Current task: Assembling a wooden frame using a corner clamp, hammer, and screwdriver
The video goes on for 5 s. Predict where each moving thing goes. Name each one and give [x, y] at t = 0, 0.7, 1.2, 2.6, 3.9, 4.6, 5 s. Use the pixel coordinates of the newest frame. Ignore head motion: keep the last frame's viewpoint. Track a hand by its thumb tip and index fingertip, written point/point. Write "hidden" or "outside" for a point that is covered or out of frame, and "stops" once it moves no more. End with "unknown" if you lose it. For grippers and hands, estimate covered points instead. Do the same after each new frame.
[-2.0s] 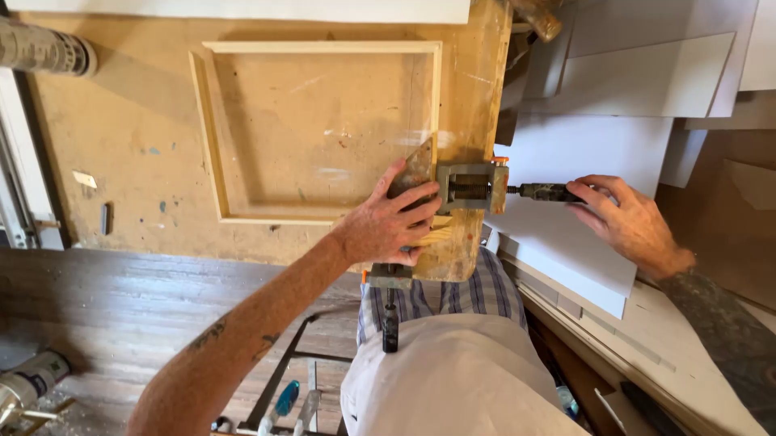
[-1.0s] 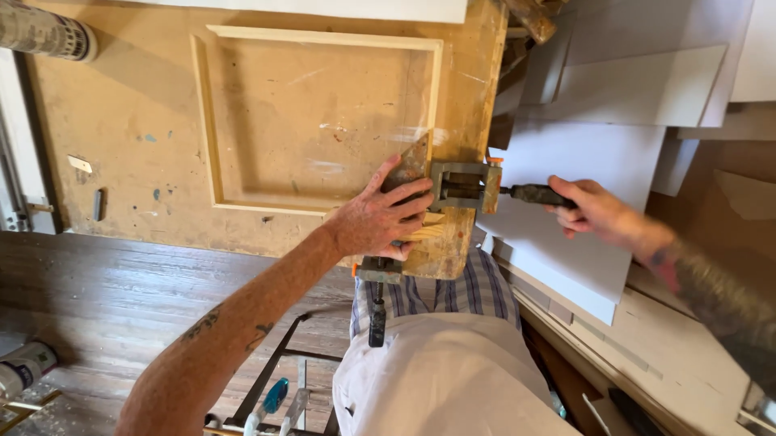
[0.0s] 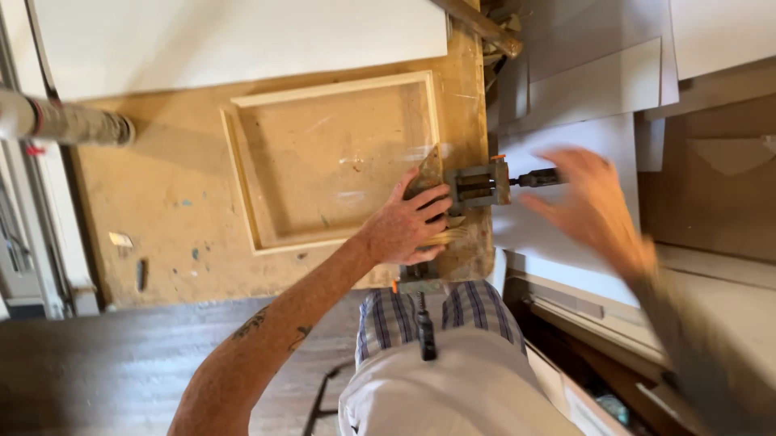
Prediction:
light wooden frame: [336, 161] [336, 161] [336, 161] [349, 163] [358, 152] stops
mitred wooden scrap block: [441, 237] [441, 237] [441, 237] [408, 237] [443, 226] [427, 230] [429, 228]
black clamp screw handle: [427, 337] [429, 323] hidden hidden hidden hidden [459, 339]
left hand: [443, 244]/[440, 224] [441, 247]/[445, 221] [450, 249]/[454, 220] [362, 239]/[365, 231] [437, 241]/[466, 221] [432, 242]/[467, 229] [430, 242]/[464, 228]
right hand: [520, 203]/[535, 158] [415, 322]/[427, 328] [410, 276]/[467, 256] [409, 253]/[442, 233] [404, 256]/[441, 232] [444, 255]/[476, 236] [470, 242]/[496, 233]

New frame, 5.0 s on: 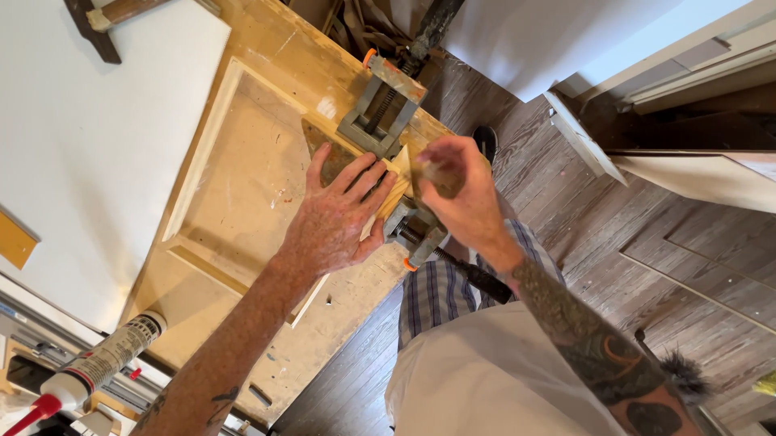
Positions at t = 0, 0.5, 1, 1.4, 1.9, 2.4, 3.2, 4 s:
black clamp screw handle: [487, 283] [487, 283] [480, 283] [479, 283] [472, 269] [473, 272] [464, 292] [464, 292]
left hand: [378, 220]/[392, 177] [376, 219]/[390, 180] [377, 220]/[392, 180] [375, 222]/[388, 182] [378, 216]/[387, 176] [373, 189]/[376, 171] [376, 209]/[362, 181] [338, 318]/[313, 319]
right hand: [414, 182]/[428, 150] [465, 216]/[465, 200] [481, 267]/[474, 286] [486, 281]/[473, 271] [445, 276]/[478, 292] [447, 289]/[477, 277] [403, 166]/[413, 145] [529, 198]/[570, 235]

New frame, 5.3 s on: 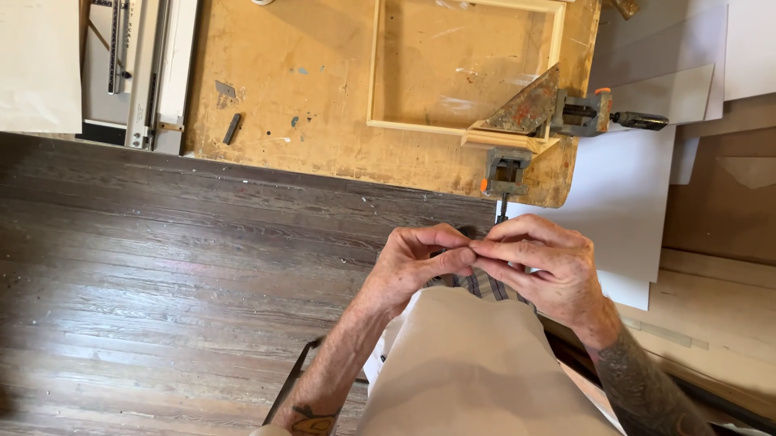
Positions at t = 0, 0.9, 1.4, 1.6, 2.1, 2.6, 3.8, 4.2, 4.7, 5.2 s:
wooden-handled hammer: [624, 7] [624, 7] [624, 7] [624, 7] [624, 7] [624, 7] hidden [703, 2] [597, 183] [586, 182]
small dark strip of V-nails: [470, 247] [485, 246] [407, 156] [420, 152] stops
left hand: [473, 256]/[474, 248] [481, 250]/[487, 244] [411, 157]/[418, 147] [429, 158]/[427, 145] [608, 156]/[608, 158] [491, 243]/[475, 239] [534, 144]/[532, 140] [529, 138]/[535, 139] [525, 152]/[534, 150] [531, 142]/[536, 138]
right hand: [476, 256]/[474, 249] [485, 252]/[491, 244] [571, 178]/[566, 182] [588, 164]/[582, 171] [595, 166]/[603, 176] [597, 162]/[591, 161] outside [709, 39]/[692, 34] [641, 221]/[625, 211] [632, 219]/[614, 213]

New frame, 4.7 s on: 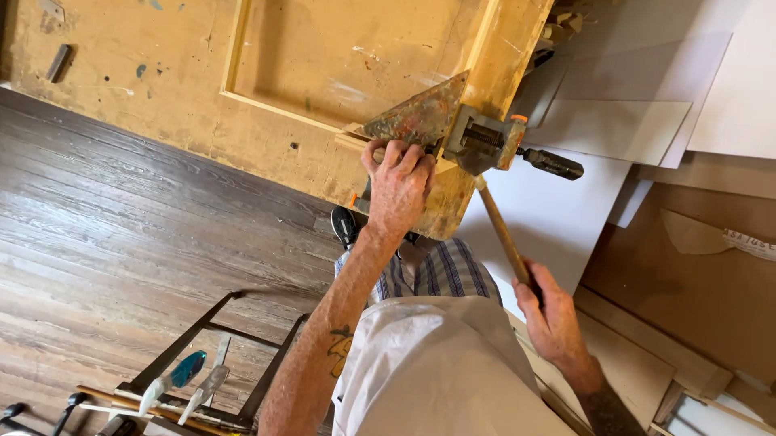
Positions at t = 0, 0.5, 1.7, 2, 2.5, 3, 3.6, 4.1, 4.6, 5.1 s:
wooden-handled hammer: [500, 224] [487, 221] [547, 226] [492, 231] [507, 215] [487, 215] [550, 227] [481, 210] outside outside
black clamp screw handle: [555, 163] [555, 163] [555, 163] [555, 163] [555, 163] [555, 163] [555, 163] [555, 163] [555, 163] [546, 151]
black clamp screw handle: [356, 270] [356, 270] [356, 270] [356, 270] [356, 270] [356, 270] [356, 270] [356, 270] [360, 260] [363, 252]
left hand: [418, 173]/[426, 174] [425, 164]/[430, 161] [432, 177]/[418, 102] [441, 175]/[416, 101] [446, 173]/[420, 101] [433, 177]/[419, 101] [441, 176]/[420, 100] [426, 180]/[419, 102] [418, 172]/[431, 152] [396, 248]/[363, 250]
right hand: [520, 285]/[513, 266] [510, 281]/[500, 265] [539, 309]/[535, 286] [504, 294]/[517, 302] [505, 281]/[514, 282] [494, 271]/[501, 280] [522, 284]/[517, 276] [494, 264]/[503, 272] [584, 53]/[597, 51] [535, 177]/[527, 175]

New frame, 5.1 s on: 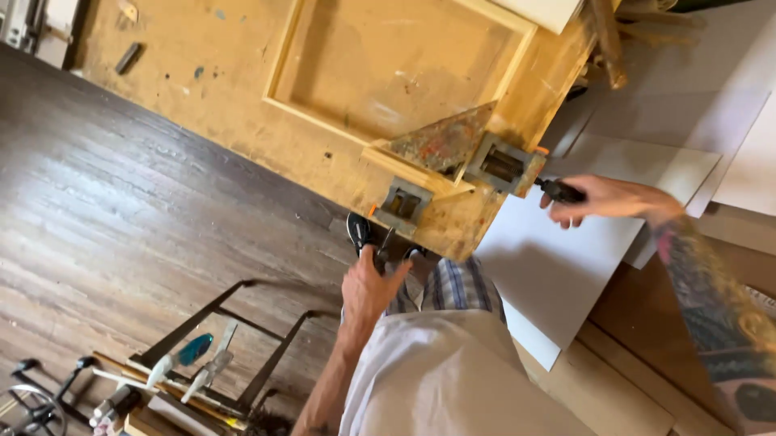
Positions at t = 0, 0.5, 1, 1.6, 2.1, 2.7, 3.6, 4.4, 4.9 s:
light wooden frame: [394, 73] [394, 73] [394, 73] [394, 73] [394, 73] [394, 73] [394, 73] [395, 82] [403, 47]
paint-stained triangular plate: [445, 142] [445, 142] [445, 142] [445, 142] [445, 142] [447, 114] [405, 99] stops
black clamp screw handle: [566, 193] [561, 193] [577, 209] stops
black clamp screw handle: [377, 264] [367, 277] [372, 279] stops
left hand: [409, 265]/[377, 262] [404, 267]/[376, 282] [387, 277]/[373, 267] [379, 279]/[384, 283] [468, 194]/[425, 123] [446, 148]/[433, 93] [356, 278]/[369, 262] [348, 141]/[334, 141] outside
right hand: [553, 216]/[545, 212] [549, 194]/[565, 191] [584, 191]/[567, 221] [584, 199]/[575, 209] [566, 215]/[576, 201] [570, 212]/[575, 197] [579, 207]/[588, 185] [442, 2]/outside [558, 20]/[577, 39]

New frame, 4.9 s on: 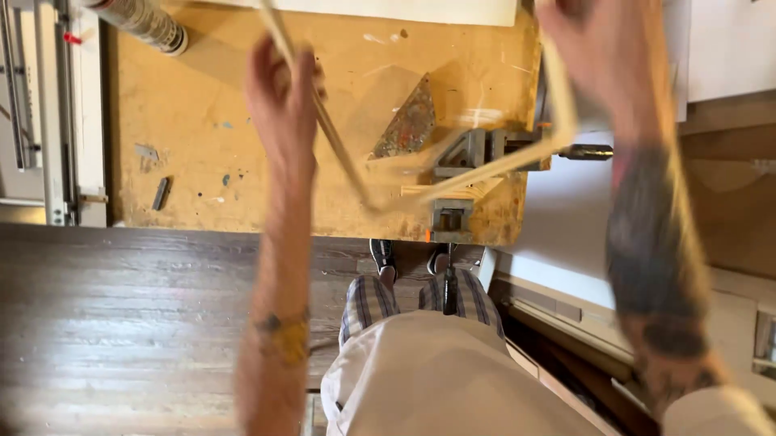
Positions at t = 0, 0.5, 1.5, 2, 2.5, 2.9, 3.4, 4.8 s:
light wooden frame: [418, 85] [416, 91] [412, 99] [398, 98] [399, 100] stops
paint-stained triangular plate: [407, 124] [407, 124] [408, 129] [459, 139] [474, 145] [471, 148] [460, 162] [468, 152]
right hand: [537, 13]/[562, 21] [417, 189]/[411, 171] [503, 115]/[510, 98] [506, 116]/[498, 105] [506, 111]/[497, 102] [499, 117]/[500, 100] [466, 182]/[453, 140] [504, 225]/[507, 213]

